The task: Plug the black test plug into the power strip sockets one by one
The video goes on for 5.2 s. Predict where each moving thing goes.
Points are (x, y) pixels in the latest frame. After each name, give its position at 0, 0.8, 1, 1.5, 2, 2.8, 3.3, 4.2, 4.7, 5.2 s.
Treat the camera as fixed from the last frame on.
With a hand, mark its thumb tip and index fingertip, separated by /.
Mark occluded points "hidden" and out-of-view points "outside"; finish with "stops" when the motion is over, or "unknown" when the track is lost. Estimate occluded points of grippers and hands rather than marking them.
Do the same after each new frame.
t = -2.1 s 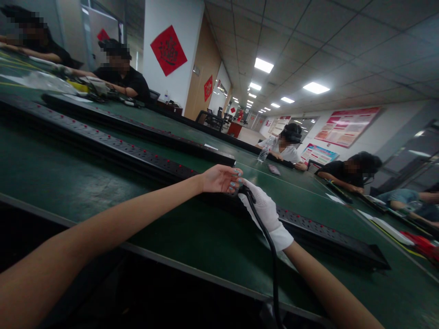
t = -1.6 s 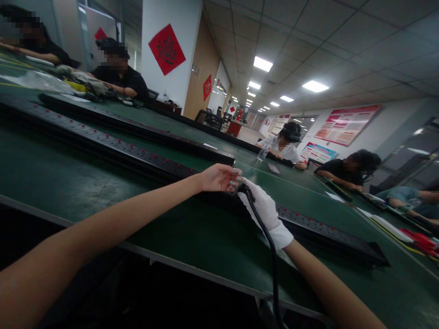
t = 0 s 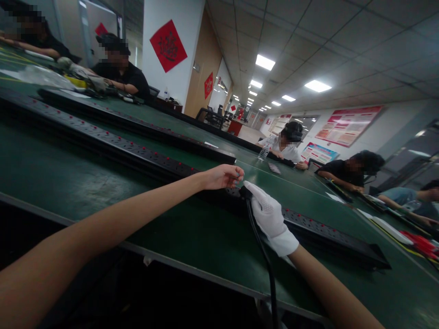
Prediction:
black test plug with cable: (246, 193) (246, 193) (245, 191) (248, 189) (249, 191) (249, 191) (249, 191) (246, 191) (247, 191) (255, 195)
right hand: (255, 199)/(246, 184) (242, 198)/(246, 183) (243, 195)/(245, 182) (246, 193)/(246, 182) (246, 194)/(247, 182) (246, 194)/(247, 182) (246, 194)/(247, 182) (239, 190)/(241, 189) (242, 193)/(243, 191) (249, 195)/(249, 192)

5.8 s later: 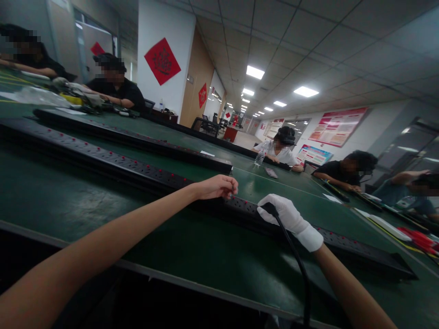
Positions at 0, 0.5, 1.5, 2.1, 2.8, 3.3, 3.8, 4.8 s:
black test plug with cable: (270, 208) (269, 210) (272, 207) (256, 198) (256, 206) stops
left hand: (235, 190)/(236, 189) (233, 190)/(235, 189) (235, 194)/(237, 193) (237, 193)/(239, 193) (237, 195)/(241, 195) (234, 196)/(241, 196) (237, 199)/(243, 197) (234, 197)/(245, 194)
right hand: (262, 209)/(261, 206) (261, 205)/(262, 205) (264, 204)/(266, 203) (251, 191)/(253, 198) (251, 203)/(251, 201) stops

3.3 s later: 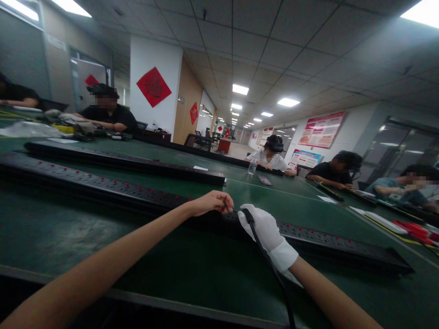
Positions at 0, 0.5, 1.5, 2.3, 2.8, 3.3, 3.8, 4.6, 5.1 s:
black test plug with cable: (247, 216) (248, 216) (248, 215) (247, 216) (247, 216) (253, 208) (251, 204) (232, 202) (233, 206)
right hand: (242, 212)/(242, 208) (243, 213)/(243, 209) (242, 213)/(242, 208) (242, 213)/(242, 208) (242, 213)/(242, 208) (247, 205)/(248, 202) (246, 199)/(244, 203) (224, 203)/(232, 202) (226, 207)/(236, 205)

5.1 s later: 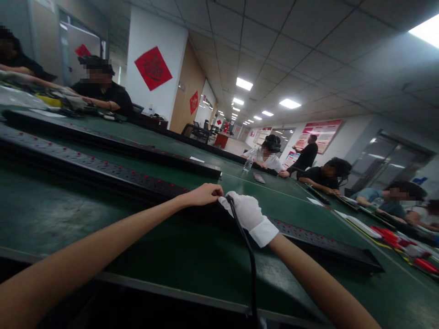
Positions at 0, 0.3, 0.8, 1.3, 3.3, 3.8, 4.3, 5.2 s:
black test plug with cable: (229, 200) (230, 200) (228, 206) (228, 208) (230, 207) (232, 209) (237, 213) (245, 211)
right hand: (222, 200)/(231, 199) (224, 200)/(230, 200) (225, 205)/(226, 201) (227, 209)/(228, 200) (225, 215)/(232, 194) (221, 219)/(239, 215) (229, 221)/(246, 216) (243, 215)/(245, 199)

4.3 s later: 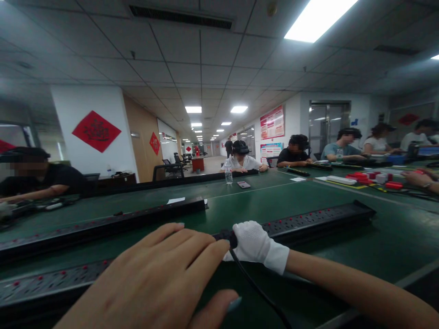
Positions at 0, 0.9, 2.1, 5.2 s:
left hand: (217, 289)/(225, 250) (233, 252)/(230, 226) (225, 257)/(224, 233) unknown
right hand: (223, 254)/(239, 236) (232, 239)/(228, 221) (227, 237)/(226, 230) (227, 238)/(225, 228)

